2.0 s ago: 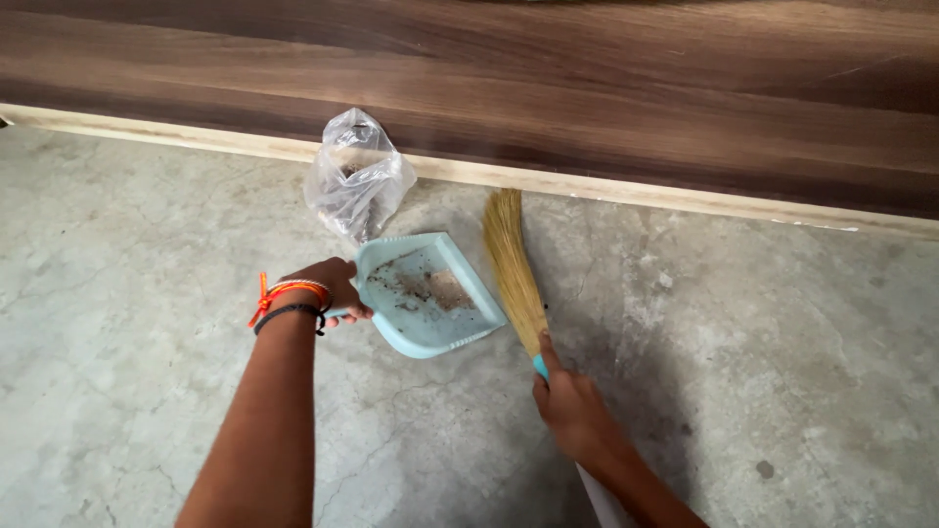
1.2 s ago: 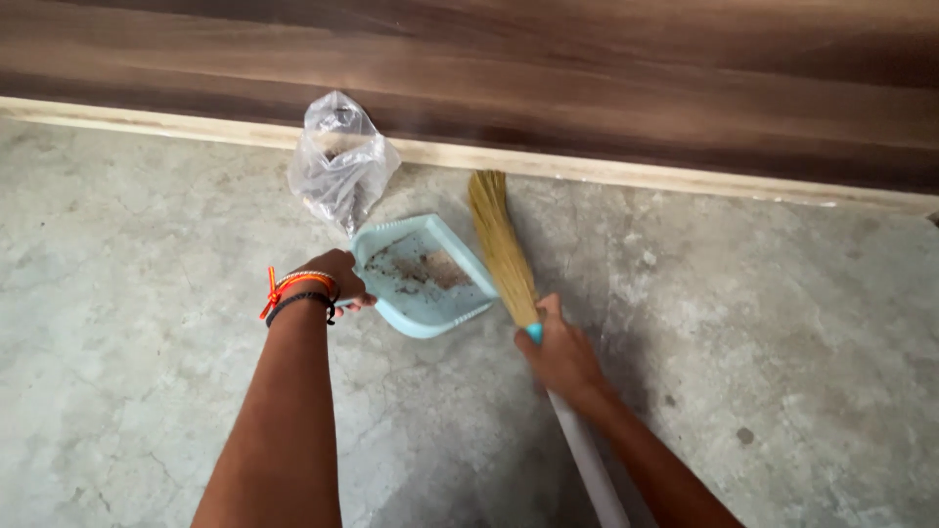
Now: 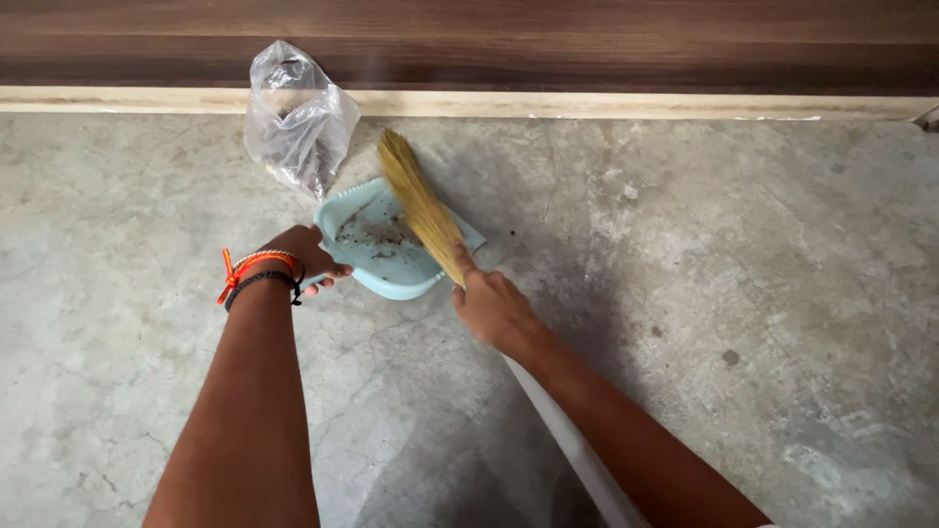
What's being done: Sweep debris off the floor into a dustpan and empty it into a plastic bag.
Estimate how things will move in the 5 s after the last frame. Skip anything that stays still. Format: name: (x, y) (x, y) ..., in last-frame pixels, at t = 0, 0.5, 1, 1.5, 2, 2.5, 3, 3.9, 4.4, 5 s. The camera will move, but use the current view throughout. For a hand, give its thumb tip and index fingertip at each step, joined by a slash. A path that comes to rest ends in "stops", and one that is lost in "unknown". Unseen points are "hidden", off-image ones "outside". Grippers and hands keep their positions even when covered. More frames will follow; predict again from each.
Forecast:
light blue dustpan: (384, 239) (382, 243) (378, 245) (377, 246) (363, 260) (350, 271) (337, 281) (341, 282) (367, 272) (364, 277)
straw broom: (445, 245) (512, 220) (496, 207) (533, 182) (487, 202) (539, 235) (464, 304) (534, 263) (539, 264) (545, 264)
left hand: (353, 273)/(327, 263) (332, 273)/(311, 257) (327, 278)/(303, 258) (327, 282)/(305, 267) (311, 288)/(270, 250) (285, 307)/(255, 258) (275, 322)/(243, 275) (276, 318)/(256, 269) (300, 312)/(282, 262) (299, 309)/(281, 260)
right hand: (456, 290)/(468, 240) (535, 260)/(533, 214) (535, 243)/(530, 205) (564, 219)/(558, 176) (522, 239)/(514, 198) (562, 285)/(562, 246) (502, 359)/(495, 312) (553, 325)/(555, 283) unknown

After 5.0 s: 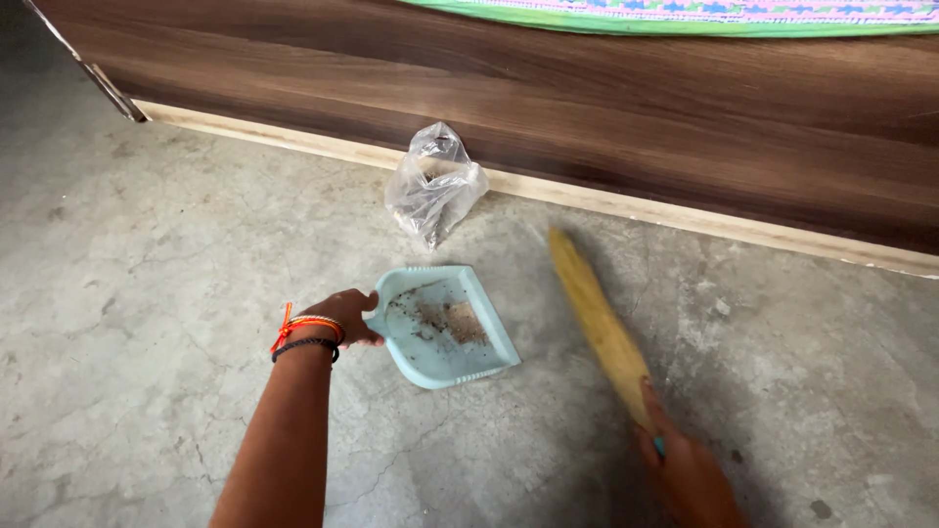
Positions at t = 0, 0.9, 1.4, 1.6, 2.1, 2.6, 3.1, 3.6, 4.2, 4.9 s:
light blue dustpan: (442, 324) (477, 311) (482, 291) (489, 282) (486, 273) stops
straw broom: (619, 356) (625, 340) (639, 329) (655, 335) stops
clear plastic bag: (436, 185) (436, 185) (436, 185) (436, 185) (436, 185) (436, 185) (427, 166) (413, 189) (411, 220) (421, 234)
left hand: (381, 342)/(376, 292) (418, 335)/(408, 288) (425, 348)/(416, 308) (438, 344)/(429, 303) (430, 261)/(387, 221) (433, 237)/(453, 214) (443, 219)/(429, 210) (379, 183)/(385, 193) (366, 234)/(361, 204) (385, 236)/(371, 204)
right hand: (635, 436)/(647, 383) (639, 420)/(650, 373) (614, 401)/(632, 355) (555, 375)/(581, 328) (537, 273)/(553, 216) (499, 223)/(465, 199) (493, 229)/(453, 195) (404, 247)/(391, 232) (442, 222)/(448, 202) (444, 274)/(444, 304)

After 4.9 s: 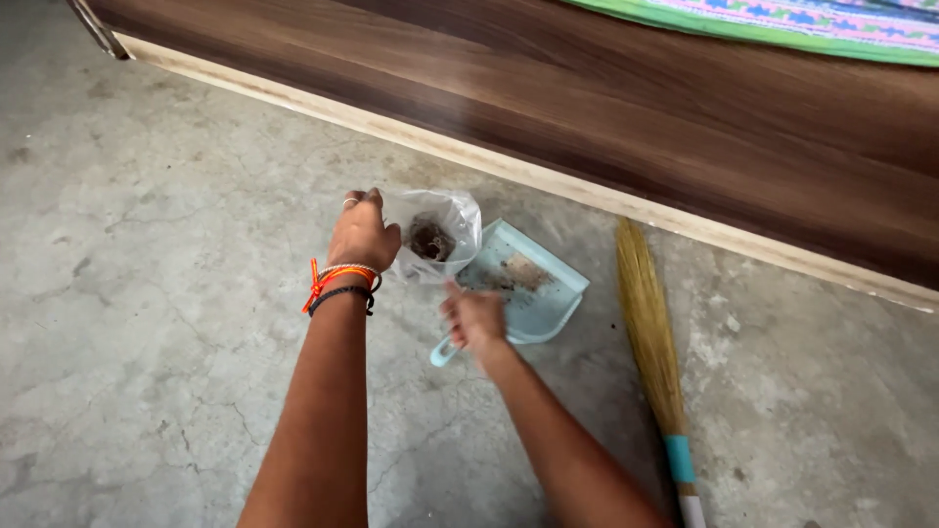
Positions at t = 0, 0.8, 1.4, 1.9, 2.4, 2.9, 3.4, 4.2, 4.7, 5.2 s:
light blue dustpan: (519, 285) (512, 282) (562, 242) (572, 231) (544, 273) (528, 277) (524, 279) (515, 268) (521, 269) (520, 283)
clear plastic bag: (433, 235) (433, 262) (453, 253) (460, 254) (455, 264) (450, 267) (455, 268) (470, 273) stops
left hand: (390, 232)/(377, 194) (397, 252)/(388, 218) (408, 248)/(388, 215) (411, 250)/(391, 220) (407, 269)/(389, 238) (406, 276)/(394, 253) (411, 272)/(397, 248) (518, 311)/(515, 246) (534, 297)/(535, 245) (416, 244)/(373, 204)
right hand: (451, 279)/(448, 312) (490, 324)/(530, 331) (574, 302)/(570, 331) (584, 291)/(577, 322) (565, 329)/(559, 357) (558, 331)/(557, 360) (556, 328)/(552, 362) (548, 329)/(558, 353) (559, 327)/(566, 343) (559, 329)/(571, 355)

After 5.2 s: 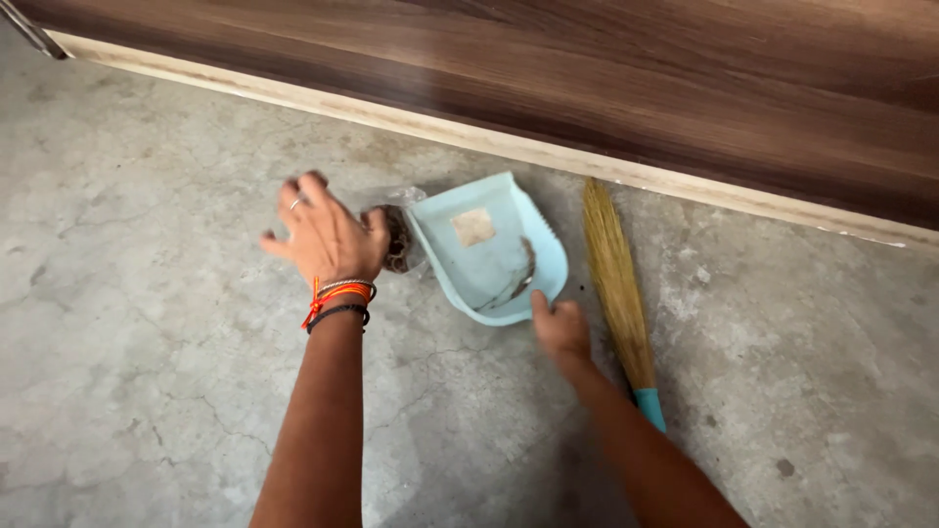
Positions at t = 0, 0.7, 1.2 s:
light blue dustpan: (489, 248) (443, 143) (408, 139)
clear plastic bag: (396, 235) (354, 232) (357, 239)
left hand: (369, 213)/(317, 173) (330, 211)/(329, 197) (328, 225)/(347, 203)
right hand: (533, 291)/(548, 317) (500, 161)/(537, 161) (468, 157)/(500, 144)

